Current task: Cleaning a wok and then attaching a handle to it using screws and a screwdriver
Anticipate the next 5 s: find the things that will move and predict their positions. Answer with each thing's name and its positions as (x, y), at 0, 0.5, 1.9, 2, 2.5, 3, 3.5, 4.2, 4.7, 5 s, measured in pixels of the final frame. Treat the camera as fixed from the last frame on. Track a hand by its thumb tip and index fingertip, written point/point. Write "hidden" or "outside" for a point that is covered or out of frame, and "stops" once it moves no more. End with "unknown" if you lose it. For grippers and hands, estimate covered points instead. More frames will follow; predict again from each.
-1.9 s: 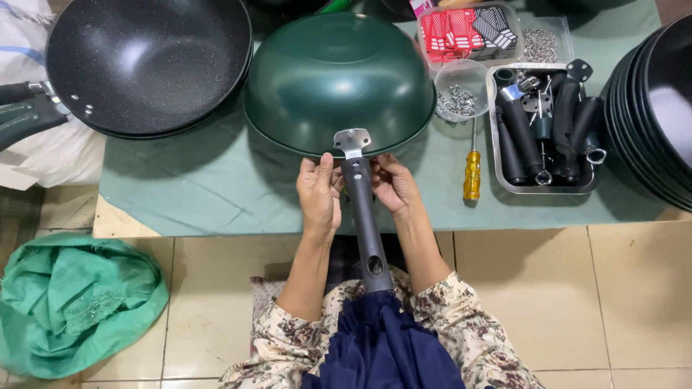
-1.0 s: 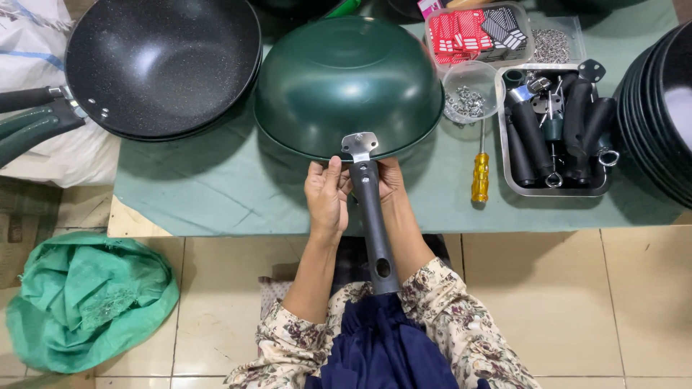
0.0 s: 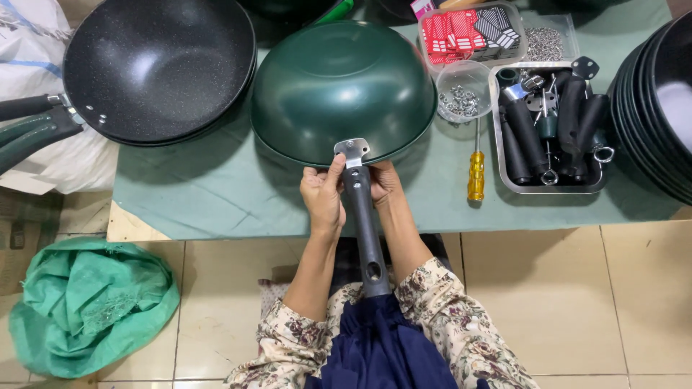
left hand: (342, 153)/(330, 157) (343, 155)/(331, 157) (348, 154)/(334, 145) (349, 154)/(335, 146) (339, 155)/(324, 144) (352, 168)/(348, 159) (359, 171)/(358, 163) (362, 169)/(365, 168) stops
right hand: (358, 163)/(355, 143) (355, 163)/(351, 144) (359, 160)/(353, 144) (357, 160)/(351, 146) (383, 152)/(380, 170) (394, 164)/(387, 177) (429, 181)/(415, 167) (378, 172)/(376, 163) (370, 172)/(368, 166) (370, 174)/(371, 168)

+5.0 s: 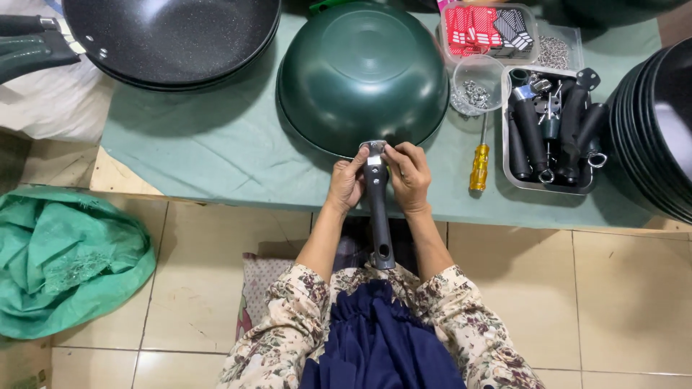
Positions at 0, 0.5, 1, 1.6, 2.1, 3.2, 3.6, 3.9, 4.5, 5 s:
green wok with black handle: (362, 85) (361, 85) (363, 86) (363, 85) (362, 71) (370, 55) stops
left hand: (368, 154)/(370, 154) (367, 152)/(369, 151) (369, 152)/(370, 150) (367, 147)/(370, 145) (359, 134)/(362, 132) (370, 106)/(375, 114) (373, 106)/(377, 110) (375, 101)/(379, 111) (374, 100)/(379, 111) (370, 104)/(375, 111)
right hand: (385, 152)/(388, 146) (382, 152)/(390, 149) (383, 152)/(390, 148) (381, 150)/(387, 147) (402, 130)/(404, 124) (395, 96)/(398, 92) (399, 93)/(398, 95) (397, 95)/(403, 97) (395, 100)/(396, 89) (391, 96)/(398, 89)

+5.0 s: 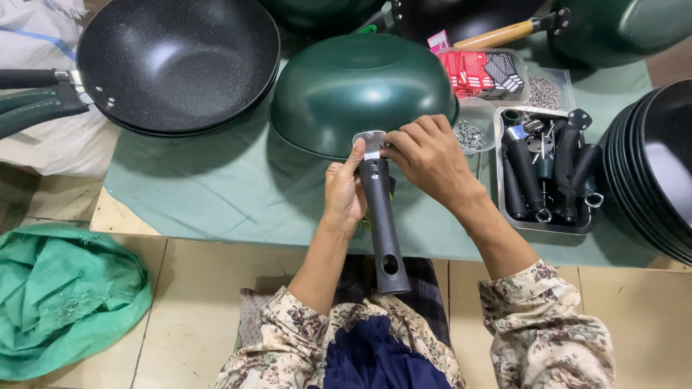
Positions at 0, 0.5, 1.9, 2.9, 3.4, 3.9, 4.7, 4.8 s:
green wok with black handle: (363, 100) (362, 101) (363, 102) (360, 104) (360, 105) (358, 107) (353, 121) (353, 124)
left hand: (363, 147)/(369, 153) (360, 149)/(365, 152) (363, 148)/(369, 158) (364, 153)/(366, 154) (363, 152)/(364, 147) (364, 151)/(367, 153) (343, 186)/(339, 188) (340, 191)/(340, 195)
right hand: (382, 142)/(388, 136) (380, 146)/(388, 131) (385, 141)/(385, 145) (381, 146)/(388, 153) (382, 149)/(384, 157) (382, 153)/(388, 163) (368, 185)/(371, 188) (369, 187)/(374, 190)

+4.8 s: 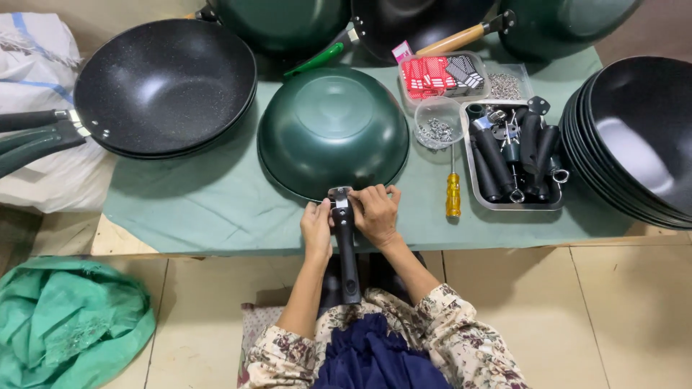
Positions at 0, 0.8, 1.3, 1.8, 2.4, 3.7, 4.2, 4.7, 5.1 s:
green wok with black handle: (333, 138) (334, 131) (334, 131) (334, 131) (334, 131) (334, 131) (334, 131) (332, 132) (331, 121)
small silver screw: hidden hidden hidden hidden hidden (339, 202) (355, 198) (373, 212) hidden
left hand: (326, 202)/(326, 206) (424, 123)/(433, 118) (431, 107)/(430, 111) (433, 101)/(431, 108) (435, 103)/(434, 105) (336, 209)/(336, 203) (325, 205)/(326, 205) (328, 191)/(323, 196) (328, 170)/(320, 175)
right hand: (349, 193)/(354, 195) (456, 117)/(453, 117) (446, 107)/(444, 114) (441, 111)/(442, 114) (443, 112)/(442, 111) (343, 206)/(344, 199) (361, 201)/(354, 195) (378, 211)/(368, 205) (360, 192)/(367, 192)

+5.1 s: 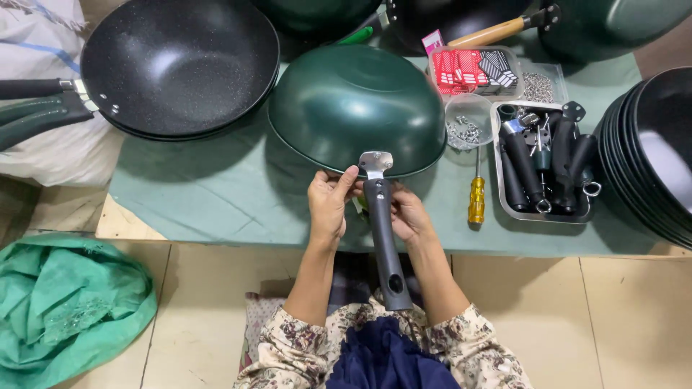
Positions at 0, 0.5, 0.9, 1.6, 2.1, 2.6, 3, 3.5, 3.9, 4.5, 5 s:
left hand: (355, 167)/(345, 172) (355, 169)/(344, 175) (357, 170)/(347, 175) (362, 172)/(346, 169) (360, 172)/(346, 171) (356, 169)/(347, 168) (356, 170)/(353, 173) (353, 170)/(353, 174) (357, 166)/(357, 172) (354, 162)/(354, 168) (358, 148)/(357, 159)
right hand: (383, 191)/(391, 191) (361, 179)/(354, 170) (391, 182)/(382, 177) (423, 192)/(411, 191) (428, 185)/(414, 186) (373, 163)/(358, 168) (378, 163)/(363, 170) (400, 181)/(395, 182) (451, 165)/(438, 153) (371, 152)/(356, 145) (364, 140)/(357, 139)

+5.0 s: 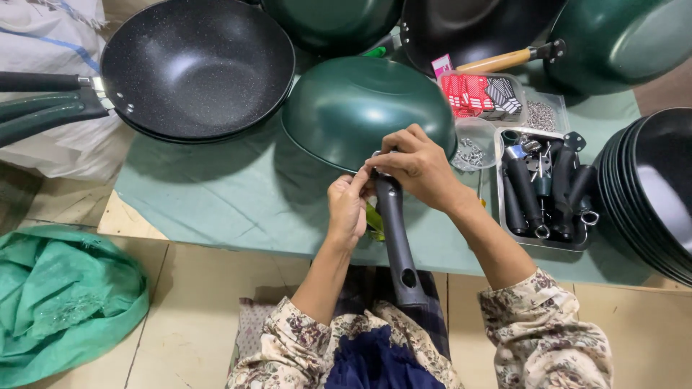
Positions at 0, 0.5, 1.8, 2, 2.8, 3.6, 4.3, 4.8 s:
right hand: (376, 162)/(370, 160) (377, 162)/(378, 159) (375, 166)/(388, 170) (373, 168)/(385, 168) (379, 166)/(378, 168) (405, 164)/(379, 170) (408, 164)/(399, 182) (393, 164)/(372, 165)

